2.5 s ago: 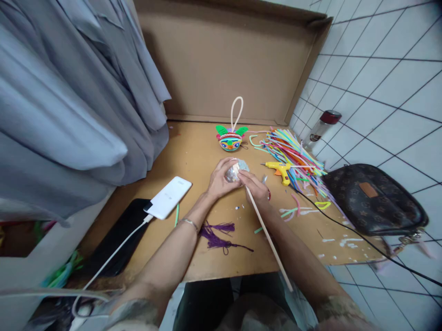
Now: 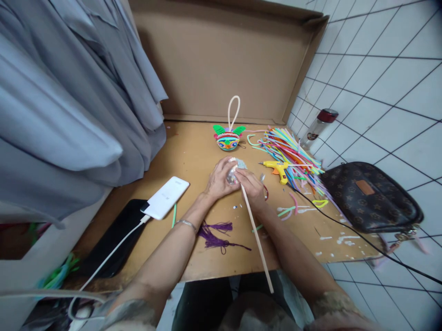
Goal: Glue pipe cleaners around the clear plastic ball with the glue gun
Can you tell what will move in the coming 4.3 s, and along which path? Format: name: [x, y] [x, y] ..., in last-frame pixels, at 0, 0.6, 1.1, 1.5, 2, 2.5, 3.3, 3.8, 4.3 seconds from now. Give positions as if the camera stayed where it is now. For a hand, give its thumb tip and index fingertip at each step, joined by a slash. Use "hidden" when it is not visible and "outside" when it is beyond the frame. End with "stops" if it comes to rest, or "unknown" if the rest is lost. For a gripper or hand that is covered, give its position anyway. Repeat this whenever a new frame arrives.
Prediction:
long cream pipe cleaner: [256, 234] [257, 235] [251, 229] [230, 219] [186, 195] [193, 205] [200, 220] [208, 222] [217, 227]
yellow glue gun: [278, 168] [278, 168] [278, 168] [278, 168] [276, 166] [281, 156] [259, 160] stops
left hand: [239, 182]/[237, 164] [238, 184]/[238, 165] [238, 181]/[235, 164] [237, 176]/[229, 160] [234, 172]/[228, 159] [236, 174]/[230, 160] [239, 180]/[234, 162] stops
right hand: [240, 181]/[230, 173] [239, 181]/[232, 170] [240, 179]/[236, 170] [275, 170]/[287, 171] [276, 176]/[282, 172] [279, 163]/[283, 163] [257, 168]/[264, 169] stops

